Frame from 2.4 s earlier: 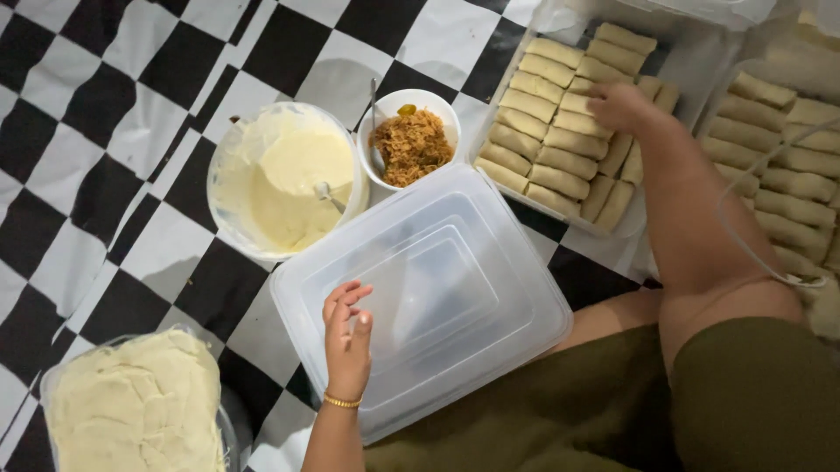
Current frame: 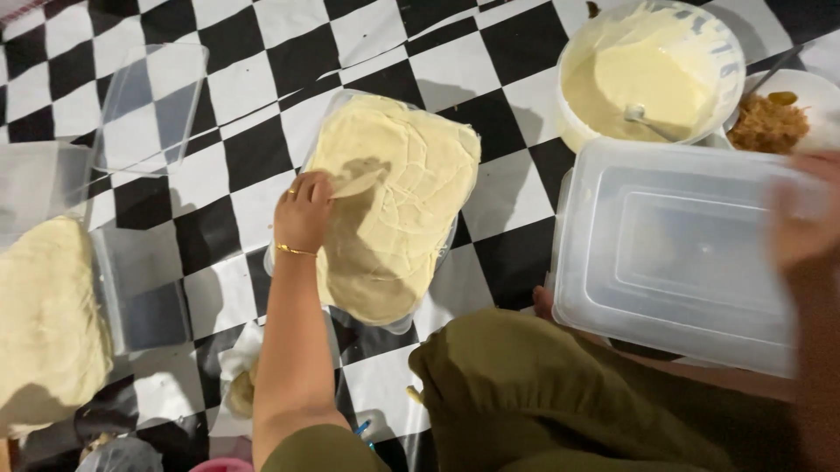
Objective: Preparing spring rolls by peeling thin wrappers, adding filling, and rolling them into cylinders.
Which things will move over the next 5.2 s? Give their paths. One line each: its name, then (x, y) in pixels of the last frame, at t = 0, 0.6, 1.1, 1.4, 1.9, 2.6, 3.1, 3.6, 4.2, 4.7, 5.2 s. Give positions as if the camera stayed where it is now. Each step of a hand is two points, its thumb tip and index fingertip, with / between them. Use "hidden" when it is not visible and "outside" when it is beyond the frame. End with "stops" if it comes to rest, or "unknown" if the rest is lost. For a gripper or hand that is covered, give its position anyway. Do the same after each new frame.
thin spring roll wrapper: (357, 184) (347, 266) (484, 310) (669, 343) (741, 237) (701, 268) stops
pinch of orange shredded filling: hidden hidden hidden hidden hidden hidden hidden (737, 141) (756, 141) (780, 196) (684, 289)
left hand: (324, 195)/(325, 180) (346, 283)/(336, 281) (433, 285)/(442, 288) (613, 307)/(612, 313) (720, 246)/(698, 249) (656, 329)/(634, 304) (672, 293)/(663, 265) (668, 292)/(659, 267) (667, 284)/(660, 262) (653, 252)/(648, 237) (663, 286)/(671, 261)
right hand: (781, 183)/(793, 164) (371, 249)/(369, 245) (502, 280)/(510, 281) (709, 317)/(698, 310) (790, 257)/(790, 255) (794, 166)/(781, 158) (732, 154)/(735, 137) (742, 161)/(744, 152) (760, 142)/(766, 132) (792, 213)/(782, 193) (696, 303)/(693, 279)

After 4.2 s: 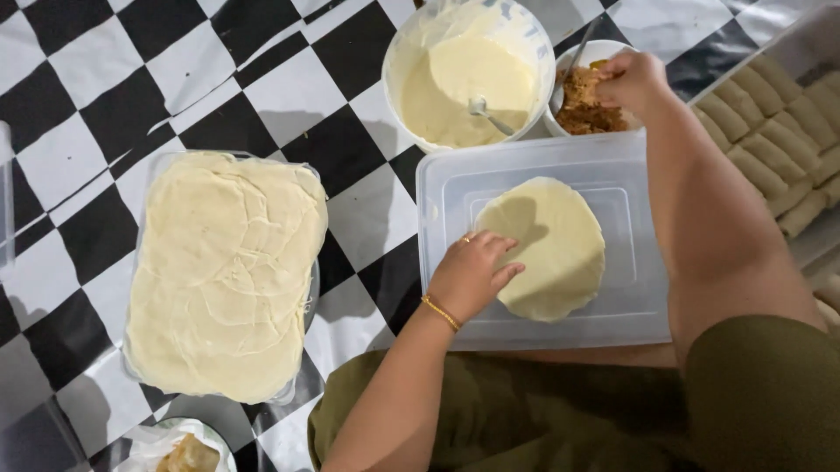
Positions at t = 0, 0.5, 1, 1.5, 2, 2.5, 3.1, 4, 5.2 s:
pinch of orange shredded filling: (597, 89) (599, 159) (542, 264) (544, 257) (544, 259) (545, 261) (548, 259) (536, 263) (550, 261)
left hand: (520, 268)/(514, 245) (502, 239)/(498, 223) (525, 265)/(527, 238) (530, 273)/(525, 247) (530, 274)/(525, 252) (523, 263)/(516, 261) (536, 269)/(536, 252) (528, 279)/(523, 249) (526, 261)/(520, 238)
right hand: (600, 90)/(603, 79) (612, 174)/(601, 154) (554, 277)/(546, 254) (574, 273)/(563, 249) (569, 271)/(572, 255) (613, 191)/(608, 182) (570, 265)/(573, 253) (557, 276)/(548, 253) (485, 116)/(505, 109)

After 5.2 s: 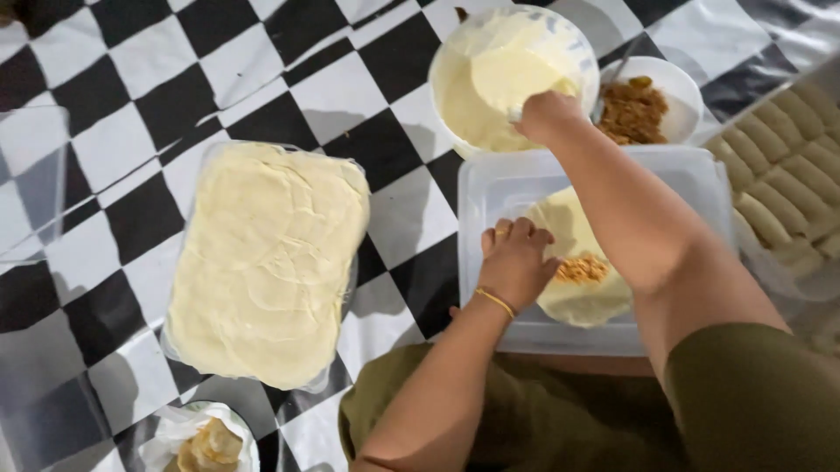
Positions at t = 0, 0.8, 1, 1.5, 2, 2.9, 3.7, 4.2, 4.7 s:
thin spring roll wrapper: (577, 257) (577, 257) (577, 257) (577, 257) (582, 260) (587, 245) (591, 246) (585, 241) (594, 239)
metal sauce spoon: (517, 117) (495, 134) (492, 128) (628, 234) (625, 144) (550, 119) stops
left hand: (555, 266)/(549, 244) (553, 262)/(544, 241) (550, 260)/(539, 240) (523, 240)/(510, 226) (543, 302)/(547, 295) (555, 251)/(548, 242) (531, 279)/(519, 267) (549, 273)/(547, 272) (571, 299)/(572, 264)
right hand: (516, 126)/(535, 120) (526, 130)/(517, 137) (525, 129)/(516, 132) (678, 261)/(665, 247) (675, 175)/(666, 162) (615, 264)/(611, 254) (564, 295)/(556, 273) (634, 288)/(630, 272) (603, 276)/(602, 275)

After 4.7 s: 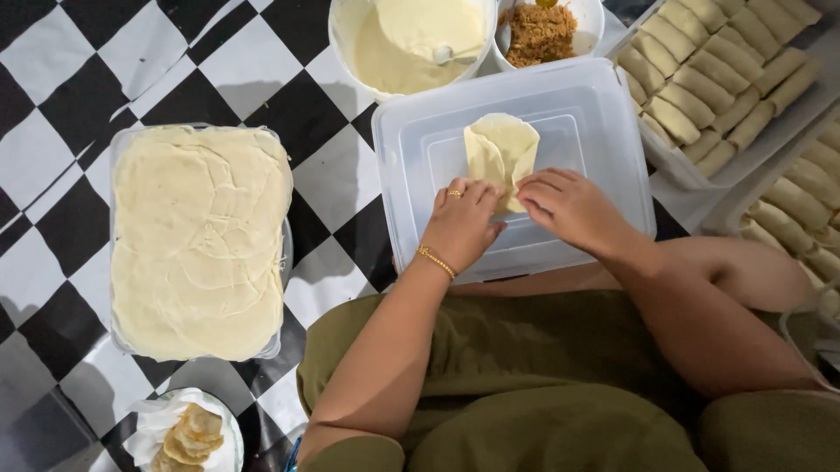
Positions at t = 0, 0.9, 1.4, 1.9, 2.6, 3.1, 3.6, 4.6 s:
thin spring roll wrapper: (501, 163) (501, 166) (502, 161) (502, 144) (511, 134) (519, 116) (529, 125) (618, 89)
left hand: (503, 229)/(500, 195) (508, 231)/(511, 194) (490, 204)/(489, 194) (485, 167)/(480, 152) (489, 136)/(477, 134) (495, 141)/(497, 104) (450, 128)/(525, 117) (499, 157)/(493, 138)
right hand: (525, 200)/(522, 198) (533, 174)/(528, 158) (520, 205)/(517, 181) (528, 156)/(523, 150) (536, 132)/(534, 127) (536, 118)/(533, 88) (521, 164)/(526, 106) (617, 103)/(618, 82)

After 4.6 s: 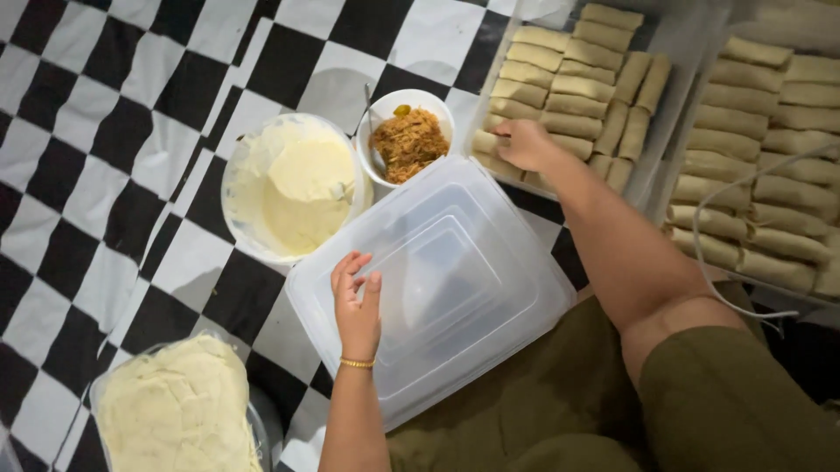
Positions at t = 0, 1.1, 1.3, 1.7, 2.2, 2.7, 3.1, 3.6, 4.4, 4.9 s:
thin spring roll wrapper: hidden hidden hidden (169, 357) (156, 356) (151, 374) (125, 428) outside (374, 328) (383, 307)
left hand: (379, 274)/(370, 257) (148, 369)/(145, 335) (156, 371)/(161, 346) (159, 347)/(147, 342) (130, 356)/(128, 351) (146, 385)/(129, 371) (123, 442)/(115, 436) outside (310, 354)/(319, 352) (391, 384)/(390, 372)
right hand: (496, 153)/(491, 133) (299, 307)/(278, 301) (243, 357)/(223, 352) (158, 369)/(142, 373) (155, 353)/(152, 345) (145, 374)/(144, 364) (122, 452)/(138, 450) outside (372, 307)/(372, 294) (429, 351)/(426, 346)

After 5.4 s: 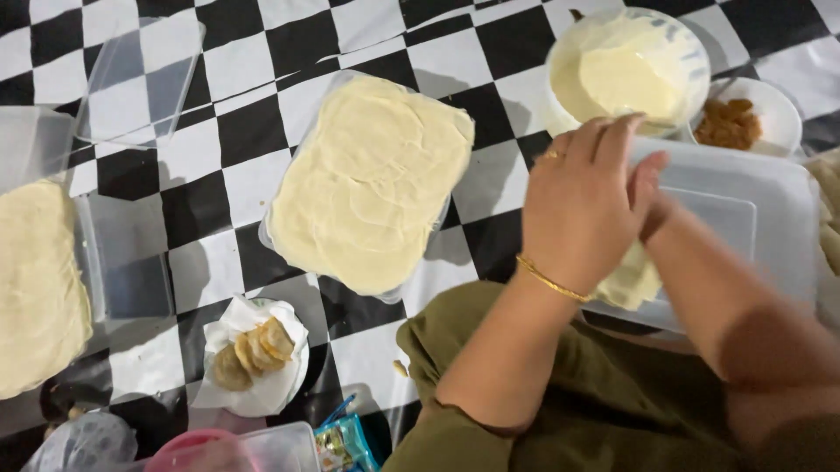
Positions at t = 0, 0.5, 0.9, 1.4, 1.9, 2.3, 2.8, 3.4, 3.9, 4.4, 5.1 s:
thin spring roll wrapper: hidden (431, 139) (432, 145) (400, 149) (511, 164) (674, 292) (743, 364) (806, 271) (746, 300) stops
left hand: (647, 167)/(632, 114) (539, 151)/(532, 138) (538, 156)/(531, 146) (539, 157)/(538, 149) (572, 178)/(564, 144) (661, 291)/(640, 280) (750, 363)/(753, 343) (761, 273)/(754, 264) (676, 344)/(697, 308) (677, 318)/(690, 278) (658, 278)/(657, 244)
right hand: (557, 199)/(561, 186) (376, 151)/(411, 117) (413, 130)/(417, 130) (366, 165)/(365, 164) (556, 172)/(551, 151) (698, 299)/(676, 279) (833, 378)/(811, 374) outside (731, 400)/(726, 383) (806, 146)/(793, 140) (707, 173)/(714, 160)

